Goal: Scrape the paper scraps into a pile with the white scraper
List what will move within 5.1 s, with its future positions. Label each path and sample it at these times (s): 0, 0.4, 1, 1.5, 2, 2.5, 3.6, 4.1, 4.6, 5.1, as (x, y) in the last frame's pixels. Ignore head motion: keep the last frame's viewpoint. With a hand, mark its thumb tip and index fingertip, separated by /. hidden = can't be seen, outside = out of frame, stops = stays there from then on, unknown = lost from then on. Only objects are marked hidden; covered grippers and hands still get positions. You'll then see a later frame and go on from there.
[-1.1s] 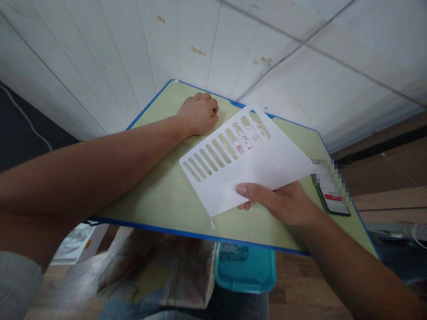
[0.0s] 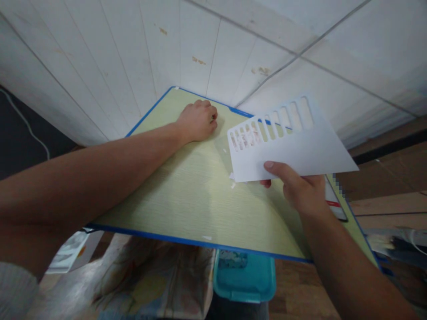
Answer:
white slotted plastic scraper: (288, 148) (284, 147) (282, 146) (286, 146) (269, 153) (272, 157) (234, 186) (228, 170) (221, 183) (230, 173)
pink and white paper scraps: (247, 138) (249, 137) (249, 138) (248, 140) (248, 139) (243, 144) (243, 144) (238, 145) stops
right hand: (258, 160)/(273, 178) (255, 163)/(272, 181) (254, 162)/(273, 183) (255, 163)/(271, 182) (246, 169)/(262, 187) (265, 172)/(273, 159) (229, 202)/(240, 194) (211, 196)/(234, 213) (207, 218)/(227, 224) (210, 200)/(229, 209)

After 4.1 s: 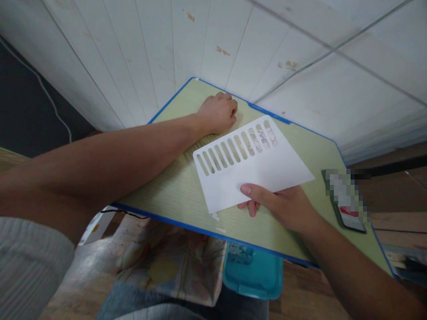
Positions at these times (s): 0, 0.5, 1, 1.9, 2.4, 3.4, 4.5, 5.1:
white slotted plastic scraper: (248, 164) (241, 176) (251, 167) (255, 169) (290, 192) (292, 207) (313, 219) (319, 223)
pink and white paper scraps: (264, 139) (267, 140) (263, 141) (264, 140) (268, 144) (272, 146) (265, 147) (261, 146)
left hand: (232, 115)/(236, 118) (231, 115)/(235, 118) (233, 115)/(237, 117) (231, 116)/(233, 116) (230, 116)/(232, 116) (235, 114)/(230, 112) (242, 111)/(227, 111) (227, 119)/(226, 115)
right hand: (230, 188)/(250, 208) (227, 208)/(243, 218) (230, 191)/(245, 203) (234, 189)/(247, 203) (272, 202)/(282, 223) (269, 214)/(276, 241) (294, 223)/(297, 243) (304, 229)/(308, 237)

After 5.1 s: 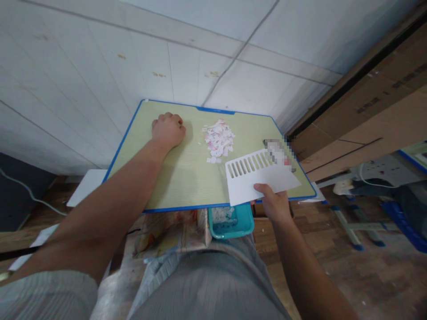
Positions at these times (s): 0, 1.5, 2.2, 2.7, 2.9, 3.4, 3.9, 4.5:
white slotted plastic scraper: (258, 177) (247, 152) (258, 156) (259, 156) (243, 149) (256, 165) (261, 171) (265, 156)
right hand: (251, 184)/(256, 188) (234, 162)/(235, 174) (243, 163)/(243, 171) (242, 160)/(242, 174) (229, 157)/(229, 172) (245, 176)/(250, 187) (253, 181)/(260, 193) (251, 163)/(253, 169)

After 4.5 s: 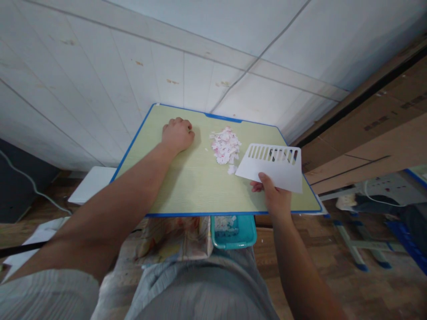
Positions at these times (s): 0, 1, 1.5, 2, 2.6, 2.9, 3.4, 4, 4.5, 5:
white slotted plastic scraper: (272, 166) (273, 165) (276, 167) (269, 169) (270, 171) (271, 170) (264, 174) (268, 171) (268, 170) (260, 177)
right hand: (258, 172)/(259, 178) (258, 170)/(259, 178) (262, 172)/(262, 178) (258, 178)/(259, 185) (259, 178)/(260, 188) (257, 176)/(258, 185) (257, 185)/(261, 193) (259, 181)/(263, 182) (257, 179)/(259, 190) (254, 188)/(259, 192)

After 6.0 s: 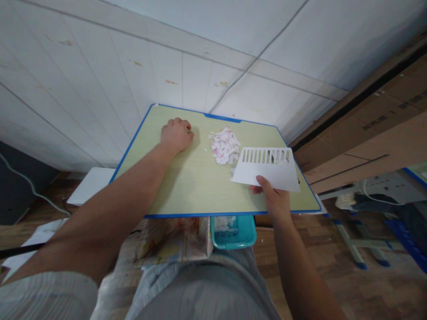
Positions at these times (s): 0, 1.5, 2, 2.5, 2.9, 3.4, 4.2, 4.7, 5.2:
white slotted plastic scraper: (266, 168) (258, 174) (259, 177) (273, 164) (272, 165) (273, 167) (273, 167) (260, 175) (270, 167)
left hand: (189, 133)/(190, 130) (186, 163)/(182, 150) (185, 166)/(183, 155) stops
right hand: (256, 176)/(258, 182) (253, 183)/(254, 186) (255, 186)/(257, 188) (262, 168)/(259, 173) (260, 172)/(258, 179) (261, 173)/(259, 179) (261, 174)/(261, 178) (256, 183)/(257, 185) (258, 175)/(259, 182)

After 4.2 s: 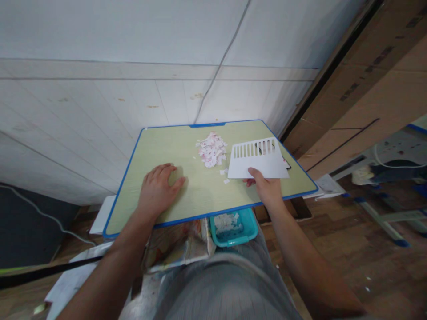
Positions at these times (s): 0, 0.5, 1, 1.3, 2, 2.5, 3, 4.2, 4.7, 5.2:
white slotted plastic scraper: (258, 159) (248, 170) (255, 160) (252, 159) (250, 166) (248, 170) (249, 171) (255, 161) (250, 168) (247, 171)
right hand: (248, 169)/(250, 172) (245, 179)/(247, 180) (245, 171)/(249, 176) (244, 171)/(244, 177) (249, 176)/(251, 183) (250, 179)/(252, 183) (253, 178)/(253, 178) (250, 173)/(251, 177) (250, 177)/(252, 178) (249, 181)/(249, 179)

